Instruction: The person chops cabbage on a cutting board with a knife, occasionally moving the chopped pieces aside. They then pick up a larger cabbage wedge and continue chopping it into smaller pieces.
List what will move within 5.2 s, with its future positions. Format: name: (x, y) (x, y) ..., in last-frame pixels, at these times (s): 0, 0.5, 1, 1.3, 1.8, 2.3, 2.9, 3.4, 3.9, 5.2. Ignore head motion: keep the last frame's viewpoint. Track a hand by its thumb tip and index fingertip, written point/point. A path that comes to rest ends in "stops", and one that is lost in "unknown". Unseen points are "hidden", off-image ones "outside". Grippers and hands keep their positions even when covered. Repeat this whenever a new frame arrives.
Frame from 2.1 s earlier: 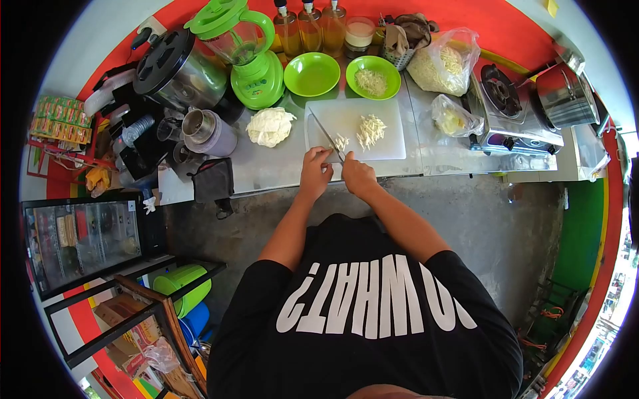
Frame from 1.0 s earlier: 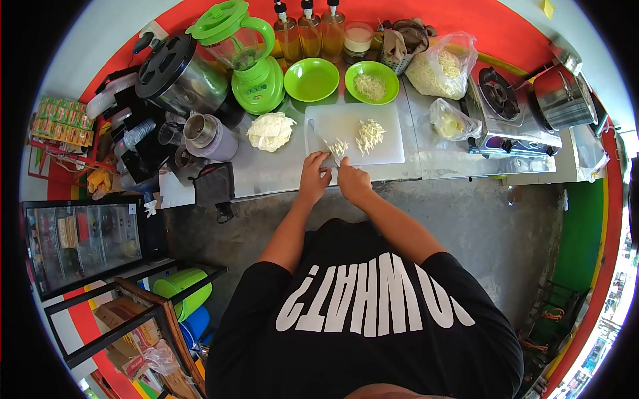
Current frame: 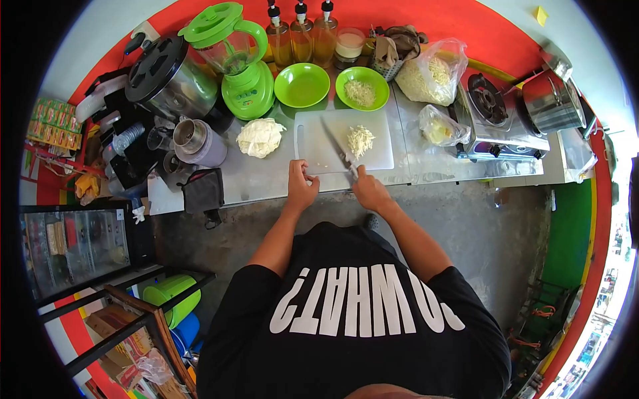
kitchen knife: (338, 148) (354, 156) (348, 155) (339, 155) (339, 160) (351, 153) (349, 156) (347, 169) (354, 166) (344, 151)
small cabbage wedge: hidden hidden hidden hidden hidden (318, 146) (330, 148) (328, 134) (322, 159) (315, 160)
bunch of chopped cabbage shreds: (350, 155) (361, 143) stops
left hand: (316, 177)/(309, 164) (316, 178)/(311, 169) (282, 153)/(283, 144) (254, 138)/(250, 117) (249, 130)/(248, 120) (310, 143)/(311, 136) (320, 143)/(318, 139) (324, 134)/(324, 138) (310, 164)/(311, 149) (331, 168)/(339, 155)
right hand: (357, 185)/(363, 175) (369, 190)/(374, 179) (363, 185)/(367, 175) (349, 188)/(354, 176) (340, 196)/(350, 185) (362, 182)/(368, 173) (362, 187)/(370, 181) (353, 199)/(362, 194) (364, 193)/(370, 192) (357, 185)/(364, 177)

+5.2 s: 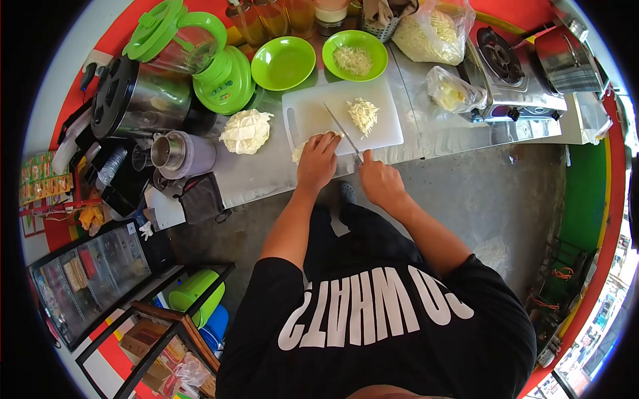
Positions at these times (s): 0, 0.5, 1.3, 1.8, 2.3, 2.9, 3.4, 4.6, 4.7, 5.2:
kitchen knife: (343, 132) (339, 128) (332, 122) (329, 121) (330, 123) (328, 123) stops
left hand: (331, 154)/(338, 138) (332, 152)/(338, 136) (333, 151)/(336, 137) (332, 150)/(333, 136) (331, 149)/(332, 136) (332, 149)/(332, 137) (332, 150)/(331, 139) (328, 148)/(327, 138) stops
right hand: (363, 170)/(370, 159) (365, 166)/(368, 156) (356, 158)/(359, 151) (354, 159)/(357, 150) (352, 163)/(355, 152) (349, 163)/(353, 151) (345, 162)/(350, 147) (346, 171)/(350, 157) stops

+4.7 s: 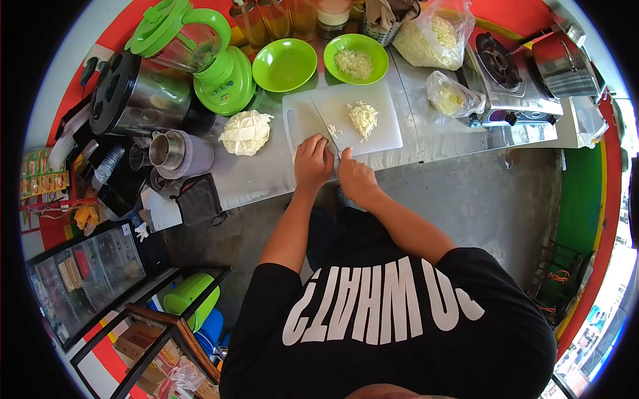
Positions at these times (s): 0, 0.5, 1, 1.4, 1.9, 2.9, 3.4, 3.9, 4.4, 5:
right hand: (346, 173)/(350, 159) (344, 171)/(348, 157) (343, 169)/(347, 154) (346, 172)/(348, 156) (343, 168)/(347, 155) (343, 167)/(344, 151) (342, 167)/(342, 152) (341, 167)/(342, 154) (340, 171)/(342, 157) (359, 172)/(362, 153)

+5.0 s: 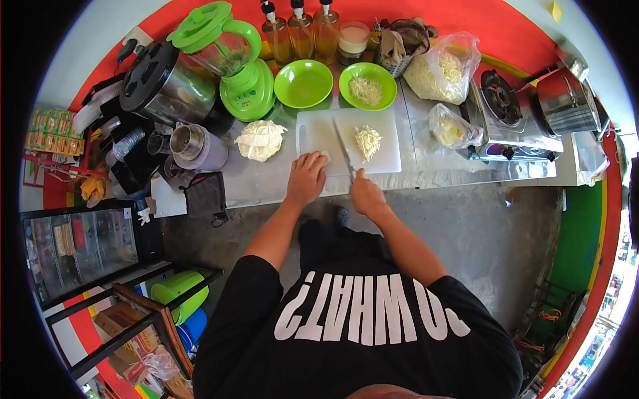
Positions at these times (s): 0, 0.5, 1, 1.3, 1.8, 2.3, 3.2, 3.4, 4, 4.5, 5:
kitchen knife: (343, 148) (335, 152) (330, 154) (329, 154) (342, 156) (332, 154) (331, 150) (331, 152) (329, 157) (328, 152) (325, 147)
right hand: (358, 190)/(363, 173) (339, 190)/(350, 182) (340, 196)/(347, 183) (335, 195)/(342, 183) (357, 199)/(363, 187) (351, 194)/(356, 181) (343, 190)/(350, 178) (345, 190)/(351, 181) (339, 198)/(346, 188) (337, 193)/(342, 186) (337, 190)/(343, 179)

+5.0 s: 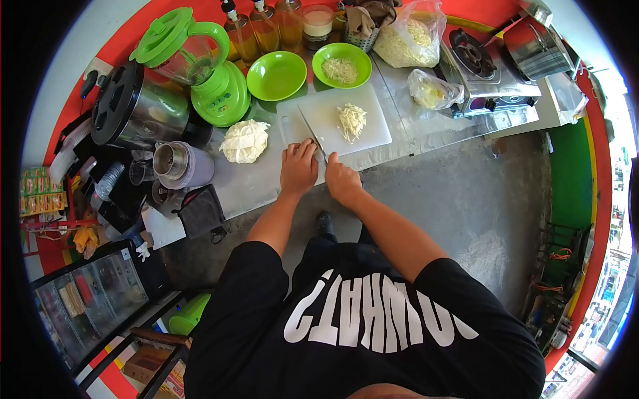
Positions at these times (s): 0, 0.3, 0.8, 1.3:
kitchen knife: (313, 134) (337, 130) (320, 136) (318, 133)
right hand: (334, 173)/(338, 161) (348, 172)/(355, 159) (341, 174)/(344, 163) (337, 171)/(341, 161)

